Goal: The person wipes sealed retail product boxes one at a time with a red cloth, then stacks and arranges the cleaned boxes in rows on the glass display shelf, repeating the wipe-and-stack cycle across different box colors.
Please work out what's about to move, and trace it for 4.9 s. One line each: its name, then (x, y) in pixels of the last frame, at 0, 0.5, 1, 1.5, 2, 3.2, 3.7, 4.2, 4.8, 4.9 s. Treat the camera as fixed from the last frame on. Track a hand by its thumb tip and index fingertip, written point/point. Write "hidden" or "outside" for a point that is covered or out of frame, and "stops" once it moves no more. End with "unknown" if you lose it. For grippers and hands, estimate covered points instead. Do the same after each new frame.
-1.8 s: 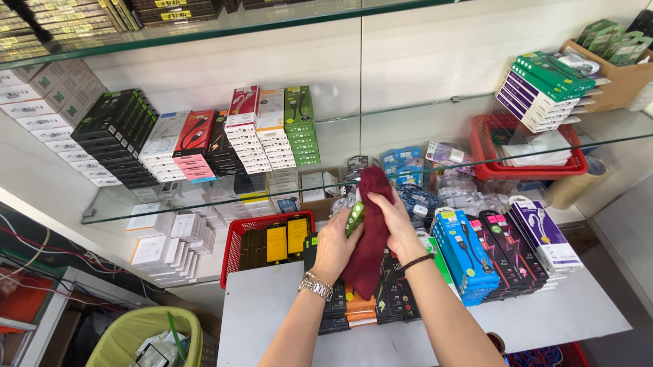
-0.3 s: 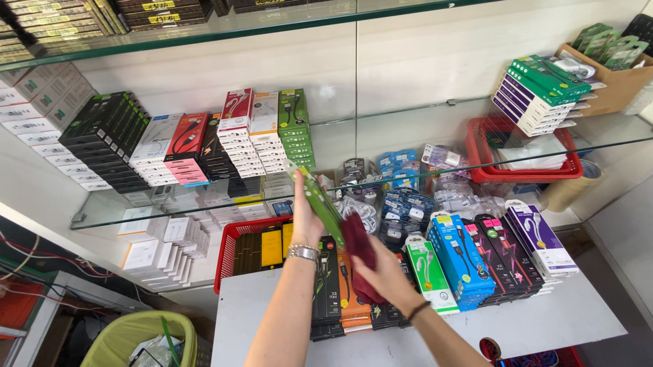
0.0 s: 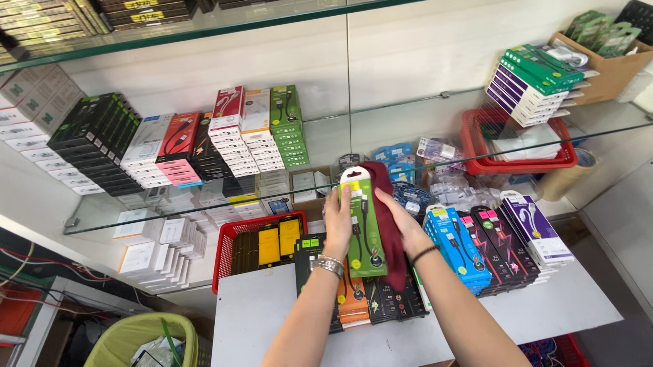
dark red cloth: (389, 219) (385, 256) (382, 266) (382, 266) (382, 266) (382, 265) (336, 238) (347, 230) (370, 229) (371, 230)
green cable box: (362, 224) (320, 209) (306, 167) (278, 105) (280, 103) (275, 99) stops
black and green cable box: (313, 275) (313, 275) (313, 275) (313, 275) (313, 275) (302, 261) (328, 282) (343, 271) (348, 263) (350, 263)
left hand: (345, 187)/(340, 185) (293, 174)/(282, 179) (288, 159)/(278, 152) (275, 145)/(266, 125) (280, 141)/(273, 126) (300, 238)/(290, 228) (313, 224)/(339, 223) (349, 237)/(343, 229) (363, 242)/(351, 234) (365, 244)/(356, 236)
right hand: (380, 194)/(364, 198) (372, 261)/(375, 241) (325, 198)/(328, 167) (291, 142)/(290, 112) (292, 139)/(291, 117) (373, 272)/(365, 243) (331, 261)/(337, 231) (347, 237)/(353, 212) (354, 215)/(347, 198) (358, 217)/(353, 199)

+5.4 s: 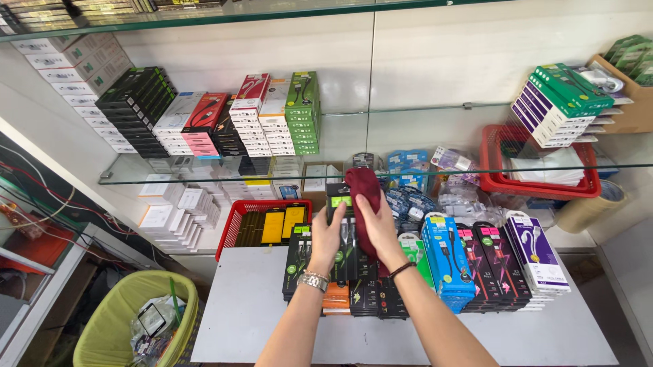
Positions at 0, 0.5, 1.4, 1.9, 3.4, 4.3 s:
dark red cloth: (366, 204) (368, 232) (359, 261) (355, 251) (371, 263) (371, 263)
black and green cable box: (343, 232) (335, 220) (315, 210) (329, 220) (336, 149) (335, 129)
left hand: (344, 208)/(347, 209) (326, 197)/(332, 197) (298, 180)/(310, 178) (297, 184)/(297, 193) (330, 183)/(328, 170) (296, 210)/(286, 207)
right hand: (361, 197)/(363, 184) (363, 219)/(363, 214) (355, 242)/(360, 234) (343, 213)/(333, 216) (342, 183)/(344, 156) (366, 195)/(371, 190)

